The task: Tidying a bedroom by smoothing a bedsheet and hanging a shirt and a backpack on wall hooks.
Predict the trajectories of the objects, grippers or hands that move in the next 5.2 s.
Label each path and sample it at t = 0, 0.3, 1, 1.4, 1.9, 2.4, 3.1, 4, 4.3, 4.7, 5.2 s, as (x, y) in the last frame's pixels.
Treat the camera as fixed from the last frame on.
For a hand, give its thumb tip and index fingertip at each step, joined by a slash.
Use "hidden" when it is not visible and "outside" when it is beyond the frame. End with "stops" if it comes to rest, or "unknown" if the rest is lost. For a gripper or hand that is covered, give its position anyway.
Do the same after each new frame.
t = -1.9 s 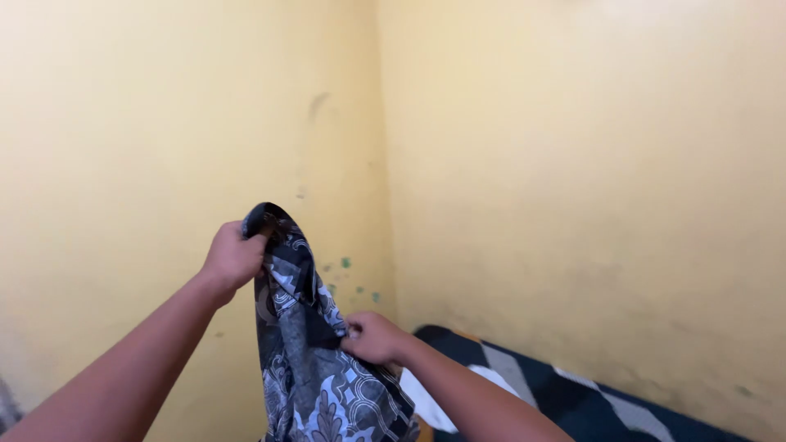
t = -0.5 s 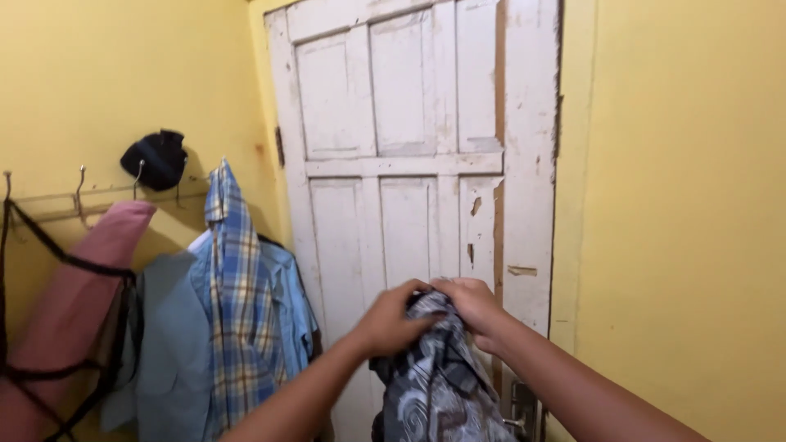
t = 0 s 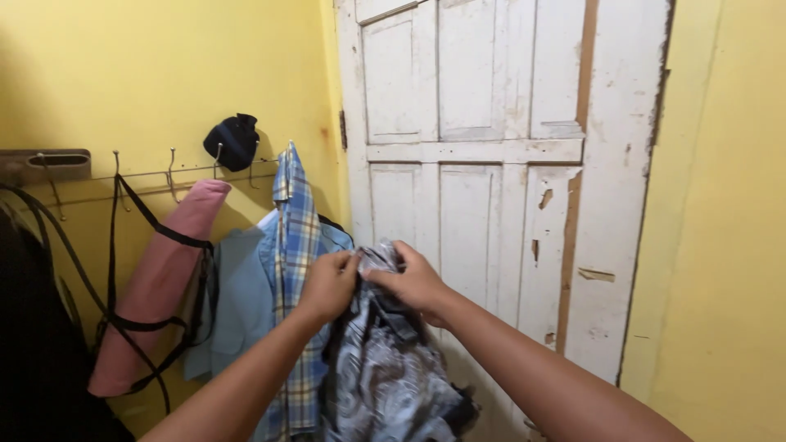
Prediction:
black and grey patterned shirt: (387, 362) (325, 324) (299, 264) (306, 264) (273, 273) (256, 264) (291, 244) (308, 242) (302, 237) (310, 232) (257, 230)
left hand: (360, 254)/(358, 265) (309, 218)/(306, 233) (256, 211)/(254, 194) (263, 197)/(264, 191) (216, 186)/(219, 200) (211, 167)/(209, 180) (288, 186)/(269, 159) (281, 188)/(293, 187) (291, 189)/(295, 194) (280, 169)/(283, 171) (239, 143)/(235, 161)
right hand: (368, 270)/(376, 260) (335, 247)/(333, 237) (308, 193)/(300, 201) (314, 195)/(318, 191) (279, 227)/(293, 227) (282, 212)/(275, 192) (283, 155)/(285, 145) (298, 177)/(285, 172) (309, 173)/(298, 177) (303, 151)/(290, 160) (277, 197)/(262, 197)

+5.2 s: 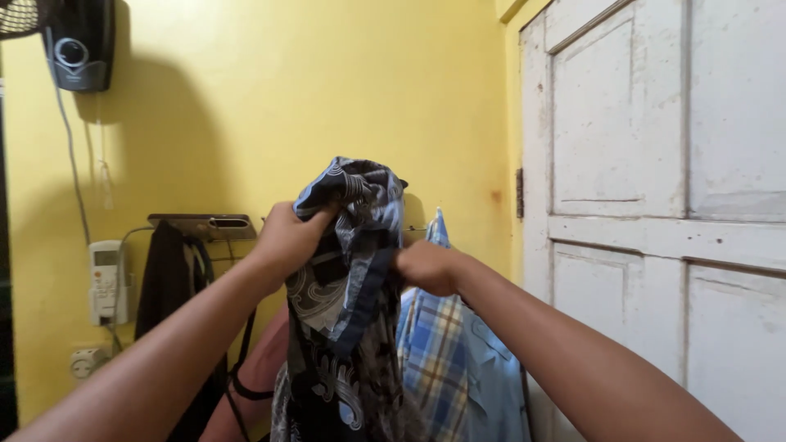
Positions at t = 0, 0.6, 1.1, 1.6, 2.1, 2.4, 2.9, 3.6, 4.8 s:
black and grey patterned shirt: (348, 313) (375, 326) (352, 323) (337, 332) (321, 350) (338, 351) (384, 335) (406, 311) (412, 293)
left hand: (335, 206)/(334, 225) (367, 334)/(352, 299) (308, 268)/(317, 270) (313, 245)/(328, 253) (305, 241)/(312, 245) (309, 239)/(323, 231) (363, 246)/(364, 212) (389, 203)/(401, 222) (392, 234)/(393, 208)
right hand: (385, 272)/(372, 269) (375, 184)/(362, 192) (393, 172)/(398, 197) (337, 250)/(375, 272) (292, 312)/(323, 320) (316, 294)/(320, 296) (377, 231)/(376, 238) (412, 208)/(409, 211) (411, 209)/(408, 204)

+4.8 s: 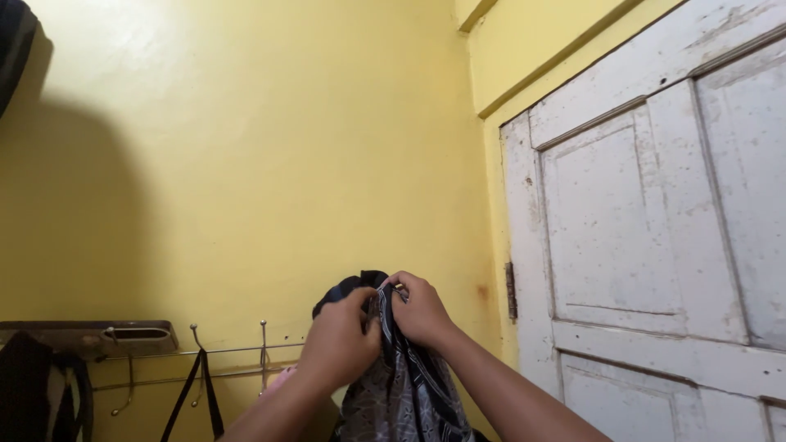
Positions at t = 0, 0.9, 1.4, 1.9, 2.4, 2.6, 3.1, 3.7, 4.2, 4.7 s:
black and grey patterned shirt: (399, 393) (417, 360) (404, 361) (382, 375) (399, 425) (416, 436) outside outside stops
left hand: (376, 323)/(375, 292) (393, 298)/(389, 287) (386, 303)/(387, 296) (357, 321)/(362, 316) (355, 367)/(358, 364) (373, 373)/(371, 357) outside outside outside outside
right hand: (393, 291)/(388, 285) (404, 284)/(401, 282) (397, 294)/(394, 294) (381, 305)/(377, 305) (387, 309)/(387, 315) (403, 310)/(406, 298) (376, 346)/(392, 306) outside outside outside

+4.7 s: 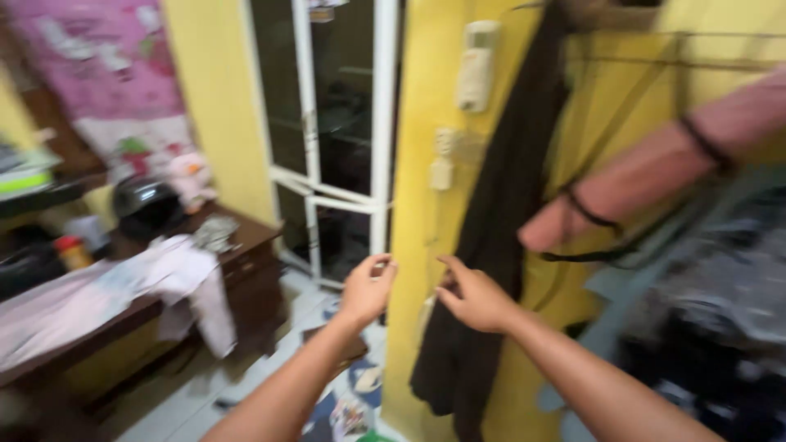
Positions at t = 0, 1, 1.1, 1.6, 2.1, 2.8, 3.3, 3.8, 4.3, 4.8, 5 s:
black backpack: hidden hidden hidden hidden hidden outside outside outside (410, 414) (389, 439) (386, 441)
left hand: (392, 265)/(387, 260) (129, 437)/(115, 428) outside outside (200, 408)/(180, 406) (290, 371)/(285, 357) (352, 359)/(351, 349) (375, 360)/(372, 358) (380, 384)/(376, 383) (381, 387)/(375, 385) (375, 409)/(371, 402)
right hand: (435, 295)/(435, 260) (230, 415)/(213, 366) (227, 417)/(207, 369) (244, 383)/(199, 370) (279, 361)/(295, 363) (357, 355)/(352, 344) (405, 356)/(399, 348) (407, 355)/(413, 358) (423, 393)/(426, 379) (390, 410)/(399, 407) (379, 414)/(383, 413)

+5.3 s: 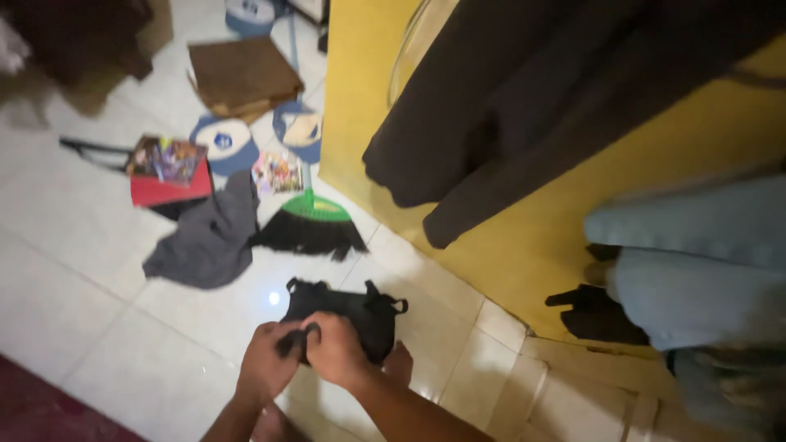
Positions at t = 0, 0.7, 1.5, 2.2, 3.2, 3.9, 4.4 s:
black backpack: (348, 319) (323, 289) hidden hidden hidden hidden hidden
left hand: (296, 349)/(301, 334) (270, 231)/(271, 225) unknown
right hand: (312, 336)/(305, 334) (274, 302)/(275, 278) unknown

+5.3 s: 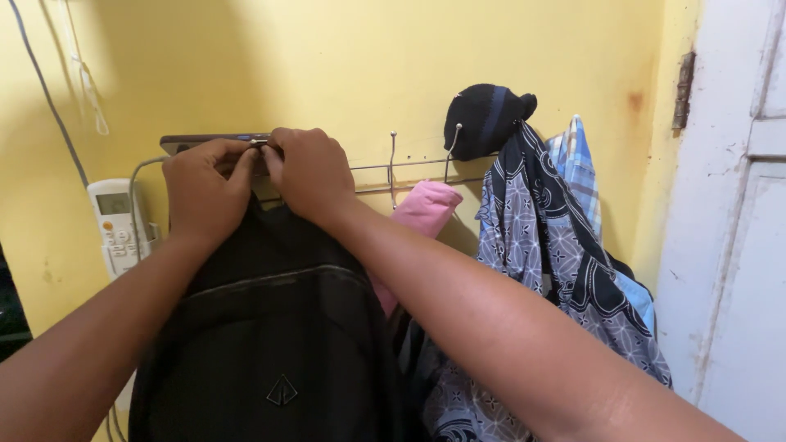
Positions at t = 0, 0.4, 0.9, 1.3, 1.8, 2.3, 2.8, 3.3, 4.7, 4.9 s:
black backpack: (270, 344) (274, 351) (269, 351) (250, 357) (245, 365) (262, 364) (291, 356) (279, 384) (300, 410) (310, 393)
left hand: (252, 151)/(250, 147) (255, 153)/(255, 146) (255, 167)/(259, 160) (246, 182)/(247, 174) (249, 186)/(246, 177) (246, 226)/(244, 208) (256, 239)/(256, 219) (215, 289)/(200, 277) (213, 407)/(212, 400) (220, 400)/(215, 398)
right hand: (263, 146)/(275, 152) (264, 149)/(273, 153) (266, 161)/(265, 158) (260, 179)/(257, 176) (262, 180)/(265, 173) (271, 206)/(277, 198) (279, 235)/(284, 218) (244, 314)/(246, 288) (173, 394)/(194, 369) (190, 387)/(211, 357)

